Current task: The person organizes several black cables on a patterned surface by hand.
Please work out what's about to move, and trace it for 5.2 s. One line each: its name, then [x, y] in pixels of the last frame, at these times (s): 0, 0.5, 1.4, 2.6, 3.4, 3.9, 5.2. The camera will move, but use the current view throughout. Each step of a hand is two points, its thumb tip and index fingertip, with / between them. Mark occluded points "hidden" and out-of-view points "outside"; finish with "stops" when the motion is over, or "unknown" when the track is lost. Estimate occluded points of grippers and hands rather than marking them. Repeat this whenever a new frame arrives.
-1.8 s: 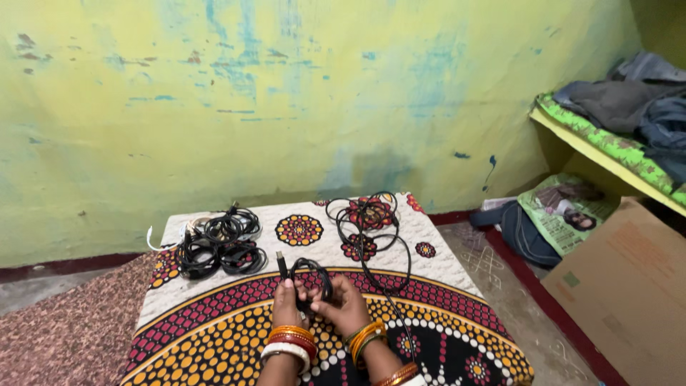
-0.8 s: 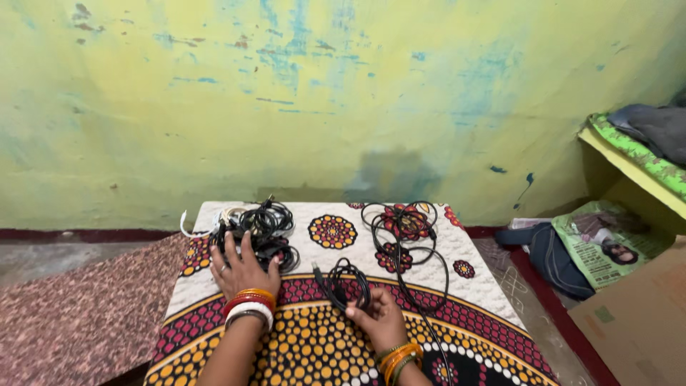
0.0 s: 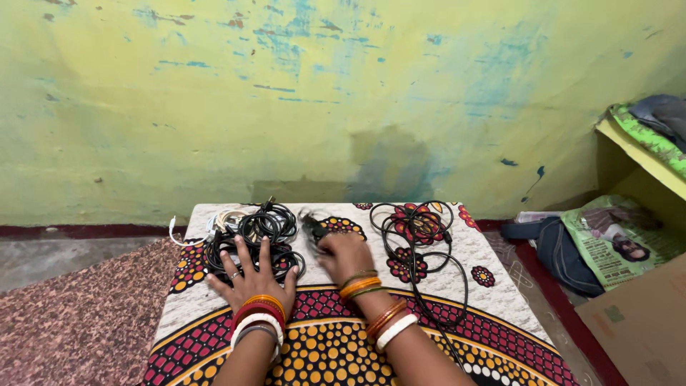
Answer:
left hand: [293, 270]/[262, 238] [294, 267]/[263, 238] [289, 269]/[262, 237] [336, 330]/[331, 297] [410, 385]/[402, 343] [395, 333]/[394, 337] [415, 292]/[452, 325]
right hand: [323, 251]/[325, 243] [299, 261]/[306, 230] [301, 253]/[338, 218] [352, 326]/[362, 295] [402, 315]/[406, 288] [447, 271]/[458, 249] [489, 224]/[459, 230]

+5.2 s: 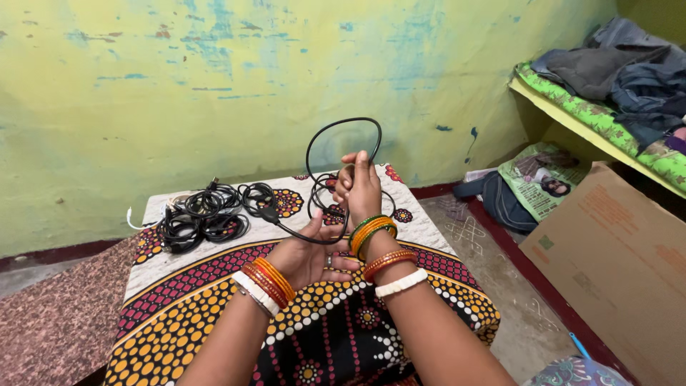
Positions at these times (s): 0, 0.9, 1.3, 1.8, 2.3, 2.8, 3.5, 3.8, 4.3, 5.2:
long black cable: [338, 188] [331, 211] [332, 211] [332, 213] [333, 220] [336, 219] [319, 223] [324, 219] [337, 213] [344, 216]
left hand: [317, 212]/[351, 233] [303, 256]/[303, 245] [315, 261]/[312, 241] [302, 254]/[294, 237] [293, 249]/[297, 248] [311, 256]/[313, 248] [292, 257]/[286, 249] [303, 263]/[300, 244] [323, 267]/[313, 234] [314, 256]/[317, 245]
right hand: [365, 153]/[346, 162] [317, 243]/[319, 238] [315, 254]/[314, 254] [350, 235]/[337, 241] [335, 246]/[331, 234] [319, 252]/[322, 242] [312, 252]/[319, 250] [298, 263]/[302, 242] [332, 243]/[325, 255] [364, 230]/[354, 238]

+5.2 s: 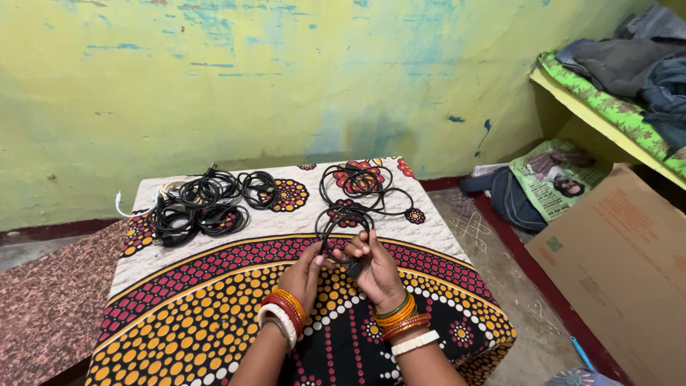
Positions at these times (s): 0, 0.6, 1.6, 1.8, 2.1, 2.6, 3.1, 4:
long black cable: [352, 210] [343, 214] [344, 214] [347, 215] [340, 222] [347, 214] [346, 215] [336, 220]
left hand: [319, 257]/[322, 243] [302, 250]/[313, 238] [309, 252]/[303, 251] [310, 242]/[298, 246] [308, 235]/[293, 241] [312, 252]/[305, 238] [293, 228]/[292, 220] [299, 256]/[299, 242]
right hand: [375, 230]/[364, 239] [350, 242]/[340, 236] [316, 262]/[311, 244] [323, 258]/[318, 250] [351, 240]/[345, 234] [390, 230]/[382, 225] [401, 234]/[394, 228] [348, 244]/[340, 241]

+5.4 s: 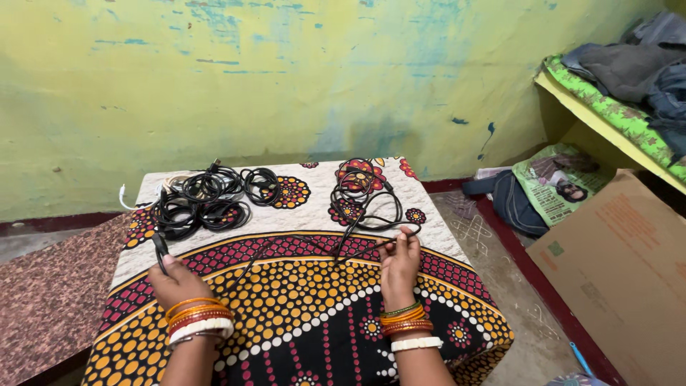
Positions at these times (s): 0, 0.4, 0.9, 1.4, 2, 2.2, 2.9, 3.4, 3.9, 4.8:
long black cable: [338, 228] [330, 226] [344, 214] [343, 220] [328, 225] [323, 226] [325, 230] [343, 224] [340, 220] [325, 227]
left hand: [171, 254]/[179, 262] [265, 263]/[223, 236] [304, 253]/[297, 215] [313, 242]/[314, 230] [310, 245]/[311, 248] [307, 245]/[309, 247] [278, 244]/[280, 242] [254, 252]/[256, 250] [214, 256]/[226, 241] [338, 263]/[338, 233]
right hand: [403, 234]/[401, 229] [344, 243]/[343, 232] [398, 231]/[393, 222] [373, 236]/[367, 232] [328, 261]/[341, 234] [348, 244]/[394, 221] [333, 269]/[330, 244] [419, 231]/[427, 228] [391, 219]/[390, 205] [353, 250]/[363, 217]

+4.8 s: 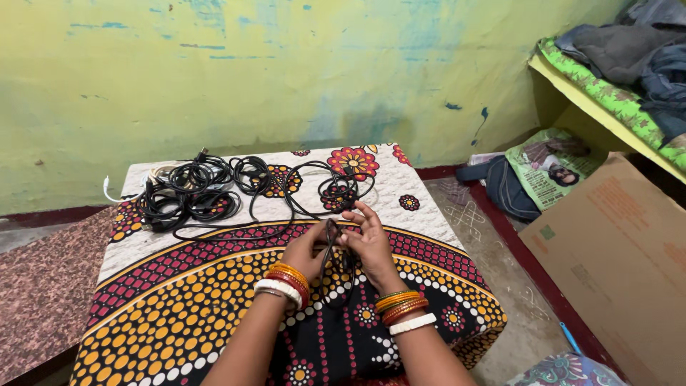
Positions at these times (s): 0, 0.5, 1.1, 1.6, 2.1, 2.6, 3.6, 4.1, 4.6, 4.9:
long black cable: [316, 214] [304, 218] [304, 225] [303, 217] [301, 211] [307, 213] [303, 217] stops
left hand: [329, 250]/[330, 220] [281, 222]/[281, 229] [270, 223]/[273, 221] [276, 224]/[282, 220] [290, 228]/[293, 226] [313, 241]/[316, 231] [299, 234]/[311, 243] [301, 234]/[314, 246] [311, 241]/[321, 243] [289, 230]/[295, 231]
right hand: [344, 237]/[355, 203] [341, 231]/[337, 218] [410, 217]/[416, 211] [322, 235]/[323, 208] [340, 226]/[336, 223] [349, 228]/[346, 226] [331, 237]/[332, 232] [333, 233]/[323, 230] [362, 220]/[350, 216] [340, 232]/[335, 229]

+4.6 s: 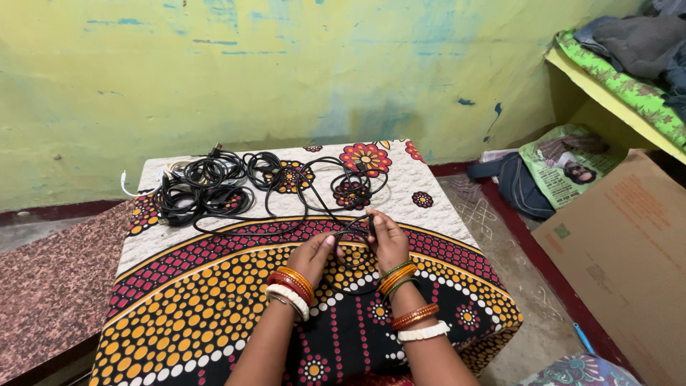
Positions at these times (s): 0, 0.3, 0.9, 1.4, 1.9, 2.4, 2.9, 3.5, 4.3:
long black cable: [324, 217] [321, 213] [320, 205] [338, 197] [336, 204] [339, 204] [339, 204] [318, 214] [314, 207]
left hand: [328, 236]/[338, 238] [306, 224]/[312, 226] [331, 230]/[329, 223] [324, 226]/[311, 211] [315, 233]/[317, 213] [345, 242]/[340, 231] [343, 235]/[351, 229] [320, 239]/[320, 241] [318, 234]/[311, 223]
right hand: [378, 216]/[366, 212] [356, 228]/[352, 224] [337, 236]/[332, 218] [406, 170]/[392, 168] [370, 221]/[366, 212] [372, 226]/[367, 224] [352, 232]/[344, 231] [362, 225]/[360, 225] [342, 236]/[343, 228]

